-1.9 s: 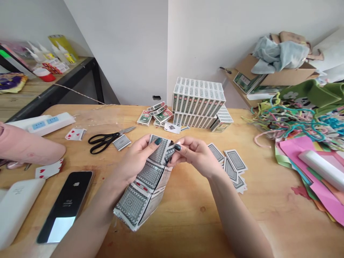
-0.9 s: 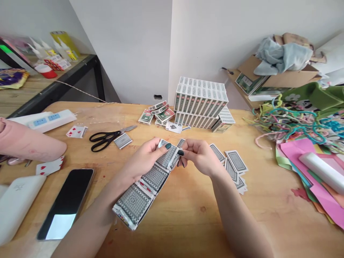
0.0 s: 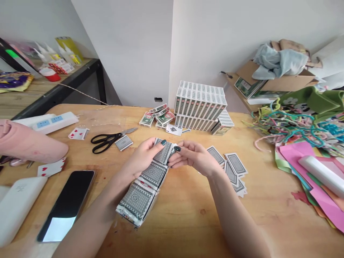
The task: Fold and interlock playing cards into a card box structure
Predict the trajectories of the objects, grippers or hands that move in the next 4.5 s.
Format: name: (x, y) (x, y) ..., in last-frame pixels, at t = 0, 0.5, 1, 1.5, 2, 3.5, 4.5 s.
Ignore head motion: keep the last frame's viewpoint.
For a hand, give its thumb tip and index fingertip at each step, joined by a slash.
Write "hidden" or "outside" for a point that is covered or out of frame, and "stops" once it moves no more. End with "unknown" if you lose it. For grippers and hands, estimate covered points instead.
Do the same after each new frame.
box structure of interlocked playing cards: (146, 182) (146, 185) (145, 187) (143, 187) (142, 190) (141, 192) (138, 192)
left hand: (165, 144)/(162, 150) (171, 147)/(165, 152) (172, 151)/(167, 155) (167, 149)/(164, 153) (167, 150)/(161, 158) (168, 149)/(162, 159) (168, 153)/(167, 158)
right hand: (177, 147)/(175, 151) (176, 154)/(181, 158) (174, 157)/(181, 161) (173, 155)/(175, 157) (171, 164)/(173, 158) (170, 160)/(176, 153) (170, 162)/(160, 147)

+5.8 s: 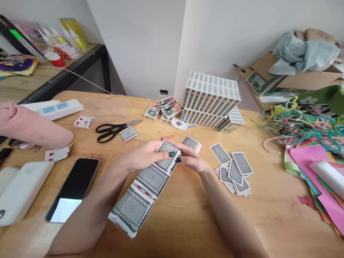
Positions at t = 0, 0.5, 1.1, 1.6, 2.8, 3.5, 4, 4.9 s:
box structure of interlocked playing cards: (145, 187) (146, 190) (144, 183) (168, 166) (187, 154) (181, 168) (184, 168) (185, 175)
left hand: (176, 156)/(173, 159) (175, 154)/(169, 162) (172, 154)/(170, 151) (169, 147)/(157, 124) (180, 164)/(172, 131) (176, 145)/(164, 127) (168, 133)/(176, 134) (179, 151)/(183, 139)
right hand: (178, 160)/(165, 140) (177, 162)/(163, 141) (169, 157)/(165, 138) (181, 141)/(179, 131) (192, 159)/(193, 139) (192, 131)/(194, 132) (195, 129)/(197, 132) (202, 128)/(196, 132)

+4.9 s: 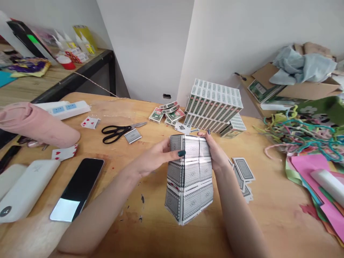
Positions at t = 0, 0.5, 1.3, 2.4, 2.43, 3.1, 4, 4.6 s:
box structure of interlocked playing cards: (189, 178) (189, 183) (184, 172) (161, 186) (161, 186) (163, 183) (157, 180) (156, 163)
nine of hearts playing card with patterned back: (194, 149) (194, 149) (194, 149) (194, 149) (194, 149) (194, 149) (194, 149) (184, 164)
left hand: (184, 154)/(187, 143) (186, 161)/(187, 154) (178, 149)/(169, 134) (141, 159)/(142, 153) (144, 161)/(143, 154) (152, 161)/(151, 159) (130, 169)/(131, 158) (134, 167)/(136, 165)
right hand: (205, 132)/(199, 136) (200, 133)/(195, 138) (202, 133)/(201, 140) (182, 156)/(181, 147) (180, 157)/(179, 148) (173, 161)/(174, 163) (192, 153)/(198, 144) (189, 160)/(189, 152)

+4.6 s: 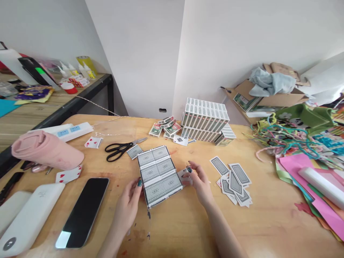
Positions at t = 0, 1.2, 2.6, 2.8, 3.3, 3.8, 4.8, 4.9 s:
box structure of interlocked playing cards: (160, 176) hidden (169, 163) (168, 159) (171, 157) stops
nine of hearts playing card with patterned back: (186, 174) (192, 175) (191, 185) (192, 177) (186, 160) (179, 155) (179, 149) (178, 150)
right hand: (190, 170)/(189, 163) (191, 185)/(186, 165) (188, 192)/(185, 174) (189, 186)/(191, 167) (189, 155)/(183, 156) (186, 143)/(185, 142) (188, 145)/(184, 142) (187, 147)/(185, 141)

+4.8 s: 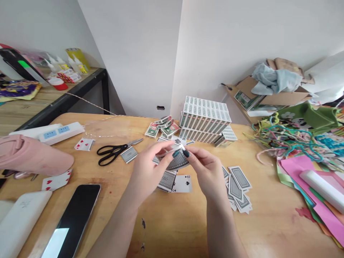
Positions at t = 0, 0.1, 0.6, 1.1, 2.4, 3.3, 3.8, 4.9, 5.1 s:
nine of hearts playing card with patterned back: (176, 158) (175, 159) (175, 157) (170, 159) (178, 161) (172, 164) (171, 164) (185, 162) (183, 163)
left hand: (173, 153)/(176, 144) (175, 154)/(177, 153) (173, 153)/(174, 153) (168, 153)/(170, 157) (173, 156)/(176, 155) (168, 156)/(173, 158) (164, 153)/(170, 155) (176, 163)/(181, 159) (174, 166)/(178, 163)
right hand: (186, 152)/(181, 148) (185, 154)/(183, 147) (185, 159)/(180, 152) (183, 162)/(173, 158) (186, 157)/(182, 159) (179, 161)/(172, 161) (181, 165)/(171, 158) (194, 155)/(187, 157) (192, 156)/(186, 157)

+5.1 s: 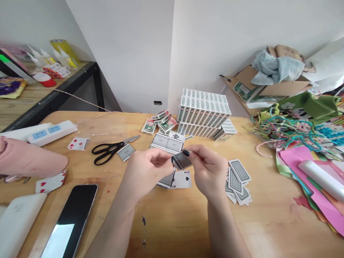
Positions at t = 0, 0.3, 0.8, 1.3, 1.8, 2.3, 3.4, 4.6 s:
nine of hearts playing card with patterned back: (182, 160) (191, 160) (187, 161) (186, 163) (174, 157) (177, 161) (178, 164) (173, 158)
left hand: (171, 163)/(176, 160) (165, 156)/(170, 154) (176, 155)/(177, 168) (175, 154)/(171, 164) (171, 148)/(173, 149) (172, 154)/(178, 152) (172, 156)/(178, 155) (166, 146)/(160, 163)
right hand: (191, 152)/(184, 154) (199, 148)/(193, 150) (192, 148)/(181, 145) (185, 150)/(184, 150) (181, 150)/(179, 150) (180, 150)/(177, 148) (179, 151)/(176, 150) (185, 145)/(185, 153)

